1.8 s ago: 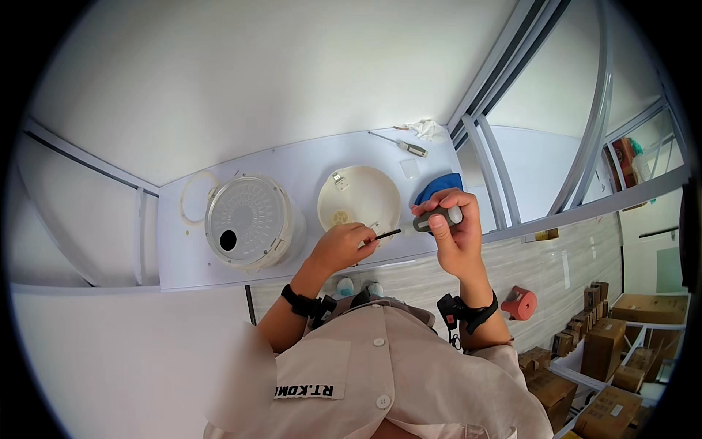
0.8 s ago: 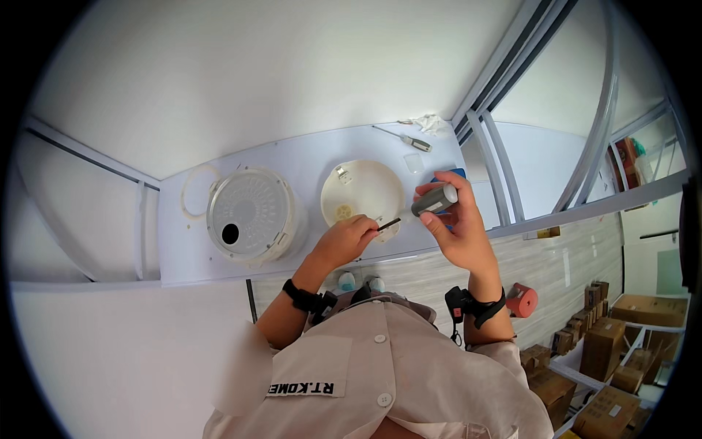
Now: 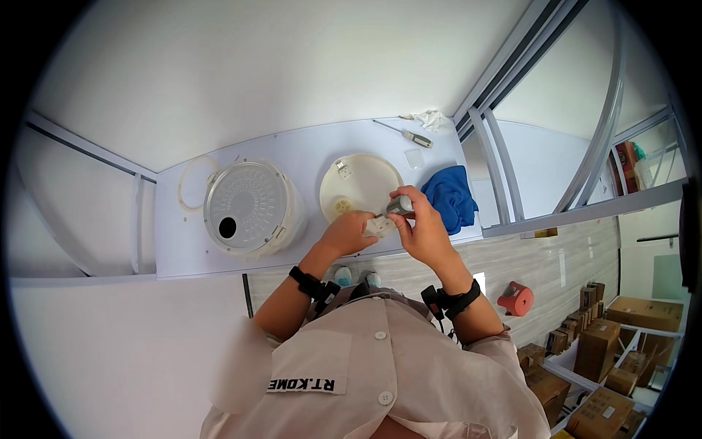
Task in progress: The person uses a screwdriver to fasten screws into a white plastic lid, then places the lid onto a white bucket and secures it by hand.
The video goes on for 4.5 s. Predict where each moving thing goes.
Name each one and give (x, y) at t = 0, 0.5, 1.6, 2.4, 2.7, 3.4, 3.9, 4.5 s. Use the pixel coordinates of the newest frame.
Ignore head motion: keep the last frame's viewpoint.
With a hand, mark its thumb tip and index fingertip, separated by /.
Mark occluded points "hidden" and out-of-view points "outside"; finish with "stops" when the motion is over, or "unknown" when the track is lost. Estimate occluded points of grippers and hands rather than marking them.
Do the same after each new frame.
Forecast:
large grey-handled screwdriver with black shaft: (395, 207) (389, 222) (403, 219) (402, 203) (400, 198) (395, 209) (395, 209) (397, 203)
round white plastic lid: (361, 193) (361, 194) (361, 196) (358, 199) (356, 200) (354, 213) stops
left hand: (375, 241)/(376, 219) (377, 241)/(378, 217) (355, 217)/(342, 205) (368, 237)/(355, 217) (366, 239)/(364, 209) (366, 242)/(362, 228) stops
right hand: (391, 216)/(397, 190) (381, 228)/(387, 203) (406, 226)/(413, 206) (402, 209)/(411, 188) (409, 210)/(419, 200) (392, 211)/(402, 189) (394, 211)/(405, 195) (405, 215)/(416, 195)

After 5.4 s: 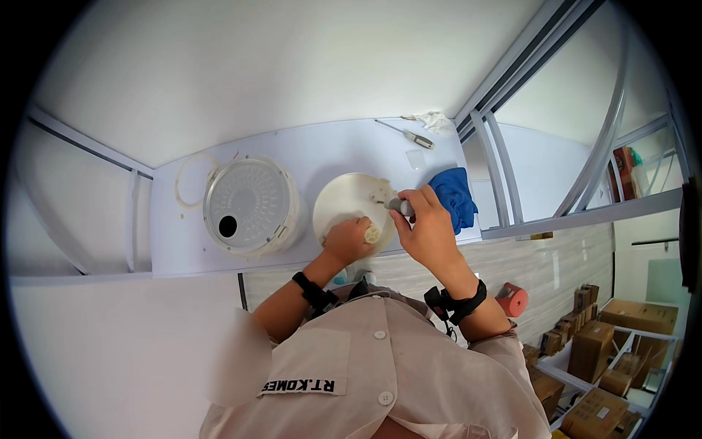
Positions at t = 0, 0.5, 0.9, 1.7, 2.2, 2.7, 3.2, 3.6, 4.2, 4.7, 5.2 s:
large grey-handled screwdriver with black shaft: (397, 204) (410, 200) (428, 200) (435, 212) (397, 214) (384, 231) (395, 221) (400, 215) (419, 208) (444, 208) (440, 208)
left hand: (372, 243)/(366, 229) (379, 241)/(375, 221) (380, 232)/(372, 207) (357, 207)/(365, 195) (371, 197)/(372, 196) (371, 202)/(375, 208) (369, 206)/(374, 208) (381, 206)/(385, 212) (375, 210)/(372, 207) (386, 224)/(381, 220) (386, 231)/(384, 227)
right hand: (396, 213)/(403, 196) (406, 207)/(417, 190) (426, 202)/(445, 179) (440, 213)/(454, 189) (386, 219)/(390, 205) (377, 234)/(376, 222) (386, 223)/(388, 218) (385, 213)/(391, 209) (402, 210)/(411, 186) (454, 203)/(477, 175) (445, 203)/(466, 168)

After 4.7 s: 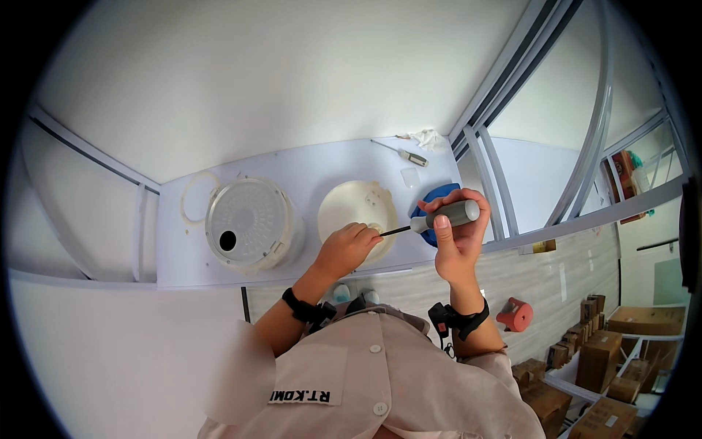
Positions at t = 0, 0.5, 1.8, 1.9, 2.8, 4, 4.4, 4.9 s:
large grey-handled screwdriver with black shaft: (429, 222) (425, 222) (420, 214) (415, 216) (394, 215) (380, 225) (383, 228) (389, 228)
left hand: (379, 241)/(374, 236) (379, 248)/(377, 243) (373, 246)/(371, 240) (372, 245)/(369, 239) (361, 242)/(359, 236) (369, 264)/(349, 250) (375, 263)/(356, 245) (375, 261)/(361, 245)
right hand: (438, 217)/(461, 188) (430, 217)/(451, 182) (418, 211)/(427, 190) (411, 215)/(420, 194) (395, 219)/(410, 181) (383, 229)/(393, 202) (385, 233)/(393, 206) (392, 232)/(402, 207)

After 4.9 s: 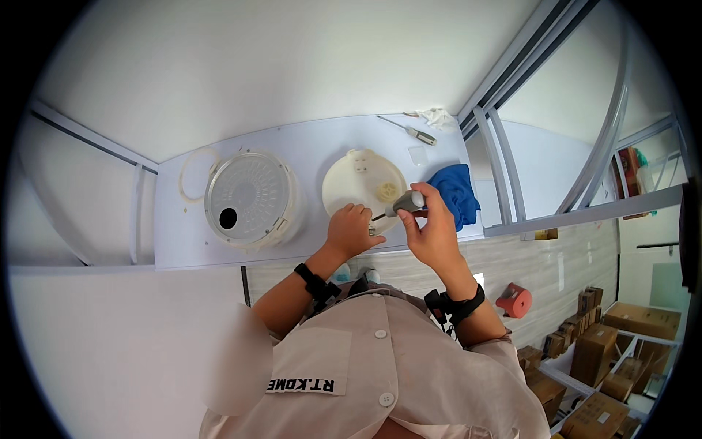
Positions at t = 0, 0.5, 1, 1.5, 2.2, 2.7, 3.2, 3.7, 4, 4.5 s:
right hand: (401, 210)/(413, 185) (392, 213)/(403, 187) (401, 211)/(408, 173) (398, 214)/(407, 205) (404, 215)/(411, 190) (402, 214)/(414, 194) (402, 211)/(408, 191) stops

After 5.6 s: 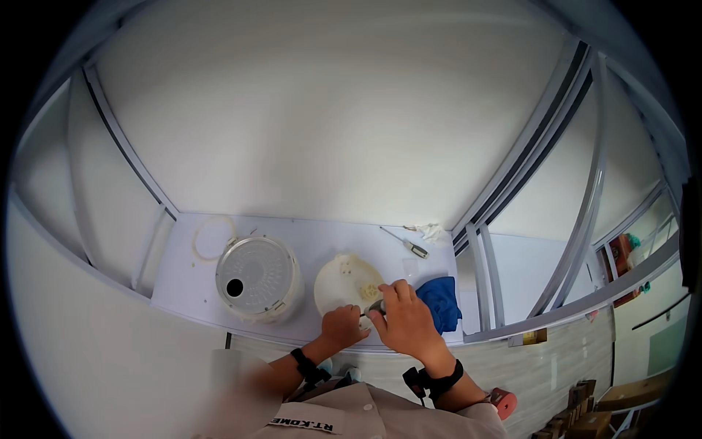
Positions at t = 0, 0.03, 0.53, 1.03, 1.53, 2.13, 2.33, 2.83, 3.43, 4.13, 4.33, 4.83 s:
large grey-handled screwdriver with black shaft: (375, 308) (374, 310) (380, 312) (383, 314) (382, 313) (376, 312) (376, 309) (376, 305) (389, 294) (379, 314) (369, 312) (357, 311)
left hand: (368, 329)/(356, 318) (368, 329)/(355, 318) (369, 331)/(358, 319) (367, 331)/(356, 319) (367, 329)/(356, 319) (364, 330)/(354, 318) (362, 332)/(353, 319) (362, 331)/(350, 320) (367, 338)/(351, 320) (355, 283)/(367, 295) (357, 291)/(365, 299) (356, 293)/(364, 301)
right hand: (374, 310)/(383, 293) (373, 310)/(380, 292) (382, 310)/(389, 293) (385, 308)/(399, 302) (386, 315)/(393, 305) (370, 312)/(381, 301) (370, 309)/(383, 302) (366, 300)/(384, 302) (382, 299)/(397, 286) (369, 318)/(370, 306) (359, 314)/(362, 305) (349, 313)/(357, 310)

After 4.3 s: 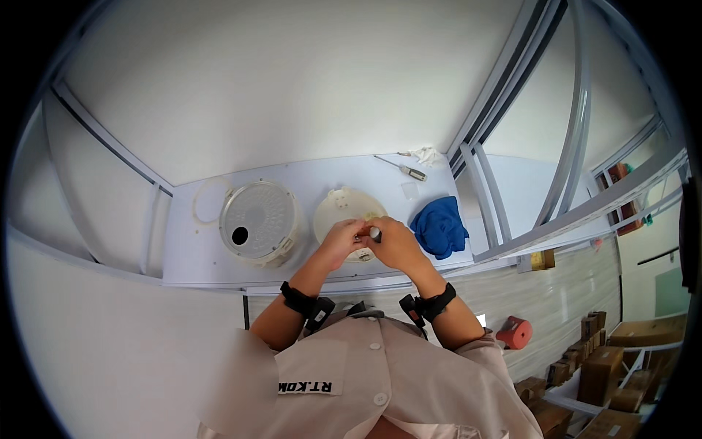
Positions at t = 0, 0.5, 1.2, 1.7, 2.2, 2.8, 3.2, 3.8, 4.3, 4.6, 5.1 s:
large grey-handled screwdriver with black shaft: (375, 235) (364, 238) (383, 232) (380, 233) (394, 219) (427, 214) (421, 216) (425, 212) (414, 210) (398, 211) (381, 223)
left hand: (360, 218)/(370, 225) (360, 220)/(369, 227) (363, 225)/(369, 235) (362, 225)/(365, 231) (369, 237)/(363, 237) (369, 249)/(362, 245) (372, 246)/(365, 241) (370, 245)/(363, 239) (366, 246)/(361, 242) (364, 247)/(358, 244) (363, 265)/(358, 253)
right hand: (366, 239)/(367, 230) (356, 241)/(363, 237) (372, 230)/(375, 227) (368, 230)/(372, 227) (386, 226)/(392, 190) (441, 195)/(459, 174) (429, 203)/(445, 179) (437, 198)/(454, 179) (417, 207)/(432, 177) (394, 214)/(405, 183) (376, 225)/(385, 200)

